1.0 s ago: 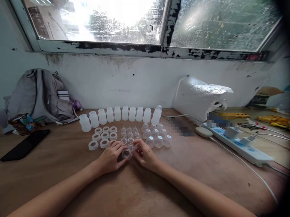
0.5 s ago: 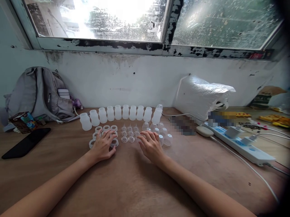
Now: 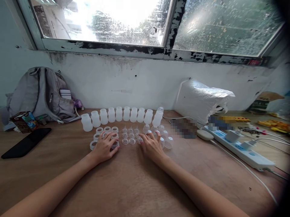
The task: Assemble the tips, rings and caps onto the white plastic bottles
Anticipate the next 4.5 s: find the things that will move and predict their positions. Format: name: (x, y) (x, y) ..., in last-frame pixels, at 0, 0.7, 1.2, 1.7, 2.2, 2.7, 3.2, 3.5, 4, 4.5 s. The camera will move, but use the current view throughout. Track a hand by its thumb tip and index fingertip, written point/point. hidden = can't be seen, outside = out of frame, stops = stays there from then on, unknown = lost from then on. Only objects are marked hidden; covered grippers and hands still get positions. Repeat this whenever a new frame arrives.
white plastic bottle: (157, 119) (157, 119) (157, 120) (156, 109) (137, 124) (126, 146) (116, 121) (117, 125) (133, 131) (134, 147)
white screw ring: (159, 113) (159, 113) (159, 113) (168, 101) (146, 116) (144, 130) (124, 115) (125, 120) (141, 123) (144, 124)
clear silicone tip: (161, 109) (161, 109) (166, 104) (173, 98) (164, 108) (150, 124) (128, 112) (131, 117) (138, 116) (148, 115)
clear dome cap: (160, 110) (160, 110) (160, 110) (173, 98) (150, 114) (150, 123) (147, 136) (145, 151) stops
left hand: (118, 146)/(118, 142) (117, 146)/(119, 139) (116, 145)/(119, 139) (121, 141)/(123, 133) (141, 127)/(135, 116) (145, 142)/(142, 140) (125, 124)/(118, 120) (125, 129)/(118, 125) (137, 131)/(134, 127) (147, 138)/(145, 139)
right hand: (144, 141)/(139, 136) (141, 140)/(139, 134) (159, 112)/(162, 107) (164, 99)/(170, 94) (139, 115)/(142, 116) (148, 112)/(155, 124) (147, 140)/(143, 134) (144, 154)/(140, 145) (133, 122)/(140, 125) (145, 129)/(140, 114)

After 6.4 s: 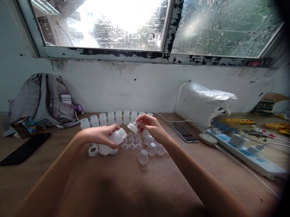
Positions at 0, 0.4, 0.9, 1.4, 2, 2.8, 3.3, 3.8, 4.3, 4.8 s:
white plastic bottle: (112, 141) (109, 132) (124, 130) (158, 108) (157, 123) stops
white screw ring: (133, 128) (130, 150) (131, 155) (131, 155) (133, 154) (131, 144) (132, 139) (132, 141) (132, 142) (135, 143)
clear silicone tip: (136, 124) (132, 144) (131, 152) (131, 152) (133, 151) (131, 138) (130, 137) (130, 139) (130, 140) (131, 141)
left hand: (117, 146)/(121, 133) (114, 140)/(112, 129) (130, 138)/(128, 126) (137, 139)/(138, 129) (136, 159)/(138, 149) (130, 137)/(129, 140) (135, 140)/(133, 135) (131, 138)/(132, 140) (128, 139)/(128, 144) (129, 141)/(129, 144)
right hand: (138, 123)/(136, 123) (136, 145)/(132, 145) (132, 130)/(132, 129) (166, 107)/(165, 106) (161, 120)/(159, 117) (143, 122)/(142, 122) (135, 145)/(131, 135) (134, 147)/(131, 138) (133, 149)/(130, 140) (140, 150)/(133, 141)

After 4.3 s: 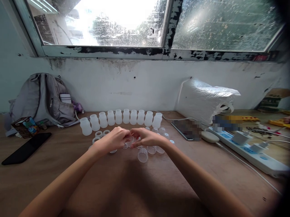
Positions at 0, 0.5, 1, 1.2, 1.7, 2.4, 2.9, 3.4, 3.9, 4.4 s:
white screw ring: (130, 141) (134, 142) (139, 137) (138, 137) (135, 140) (92, 162) stops
clear silicone tip: (129, 139) (130, 140) (126, 151) (126, 150) (125, 154) stops
clear dome cap: (143, 156) (143, 156) (143, 156) (143, 156) (143, 156) (153, 163) (182, 135) (175, 134) (177, 138) (177, 138)
left hand: (127, 138)/(127, 143) (128, 140)/(128, 142) (125, 156)/(127, 151) (127, 155)/(128, 149) (132, 142)/(134, 141) (88, 167)/(90, 167) (91, 165)/(95, 160) (107, 167)/(112, 162) (127, 165)/(131, 164) (123, 159)/(127, 159)
right hand: (132, 148)/(129, 139) (139, 149)/(133, 140) (139, 142)/(136, 132) (139, 143)/(136, 132) (137, 146)/(134, 138) (154, 164)/(151, 156) (183, 135)/(184, 130) (173, 132)/(173, 127) (134, 156)/(130, 157) (136, 155)/(132, 154)

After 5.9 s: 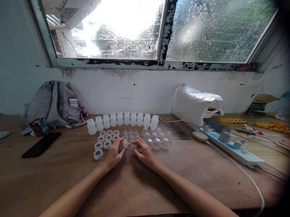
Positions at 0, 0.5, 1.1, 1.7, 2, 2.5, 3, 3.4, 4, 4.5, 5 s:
white screw ring: (125, 144) (129, 147) (131, 151) (132, 152) (134, 152) (133, 155) (134, 152) (133, 151) (130, 150) (127, 149) (126, 147)
clear silicone tip: (133, 146) (131, 147) (132, 151) (132, 152) (134, 152) (133, 154) (134, 152) (133, 151) (131, 147) stops
left hand: (125, 148)/(126, 140) (128, 153)/(130, 144) (130, 157)/(133, 146) (133, 159)/(134, 149) (134, 159)/(134, 151) (134, 162)/(134, 153) (135, 159)/(135, 150) (136, 157)/(134, 149) (129, 149)/(130, 144) (126, 146)/(125, 141) (127, 144)/(127, 144)
right hand: (135, 149)/(132, 146) (133, 150)/(131, 147) (132, 150)/(133, 144) (133, 152)/(133, 149) (134, 151)/(135, 150) (134, 153)/(135, 151) (134, 150)/(136, 149) (134, 149)/(134, 149) (133, 148)/(135, 141) (133, 149)/(132, 148) (133, 148)/(133, 152)

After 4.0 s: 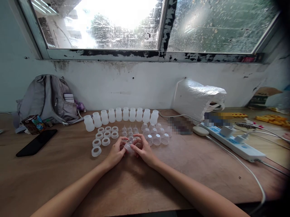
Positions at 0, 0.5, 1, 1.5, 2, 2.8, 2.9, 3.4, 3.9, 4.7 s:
white plastic bottle: (89, 124) (89, 124) (89, 124) (89, 123) (90, 118) (119, 144) (119, 144) (118, 145) (117, 146) (116, 149)
white screw ring: (129, 147) (126, 145) (125, 144) (130, 140) (131, 139) (131, 140) (131, 140) (131, 141) (131, 142) (129, 146)
clear silicone tip: (130, 143) (130, 145) (129, 144) (134, 140) (136, 139) (136, 139) (136, 139) (135, 140) (135, 141) (134, 145)
left hand: (128, 146)/(129, 140) (125, 142)/(124, 137) (125, 141)/(126, 141) (88, 120)/(81, 119) (94, 121)/(91, 119) (118, 144)/(118, 140) (118, 144)/(118, 141) (117, 143)/(118, 142) (116, 141)/(117, 143) (114, 141)/(115, 148)
right hand: (132, 145)/(134, 137) (132, 146)/(131, 145) (132, 145)/(132, 149) (136, 140)/(135, 141) (138, 140)/(137, 140) (140, 140)/(138, 139) (139, 140)/(138, 140) (138, 141)/(138, 143) (139, 141)/(136, 140) (136, 144)/(138, 150)

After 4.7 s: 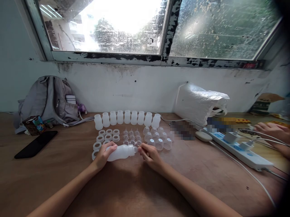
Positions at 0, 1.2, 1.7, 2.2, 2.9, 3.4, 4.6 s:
white plastic bottle: (118, 153) (120, 150) (124, 162) (129, 166) (129, 160) (127, 155) (124, 155)
white screw ring: (131, 151) (131, 143) (137, 151) (140, 152) (139, 152) (137, 147) (136, 149)
clear silicone tip: (136, 149) (136, 140) (143, 148) (145, 148) (145, 149) (142, 144) (140, 146)
clear dome cap: (151, 143) (151, 143) (151, 143) (151, 143) (151, 143) (150, 144) (140, 146)
left hand: (116, 145)/(117, 152) (121, 148)/(122, 147) (124, 153)/(129, 164) (129, 158)/(134, 168) (131, 168)/(130, 153) (129, 161)/(128, 149) (128, 160)/(128, 152)
right hand: (139, 149)/(141, 156) (137, 151)/(139, 143) (138, 155)/(131, 143) (139, 152)/(131, 146) (136, 151)/(130, 148) (141, 144)/(138, 139) (144, 142)/(141, 142)

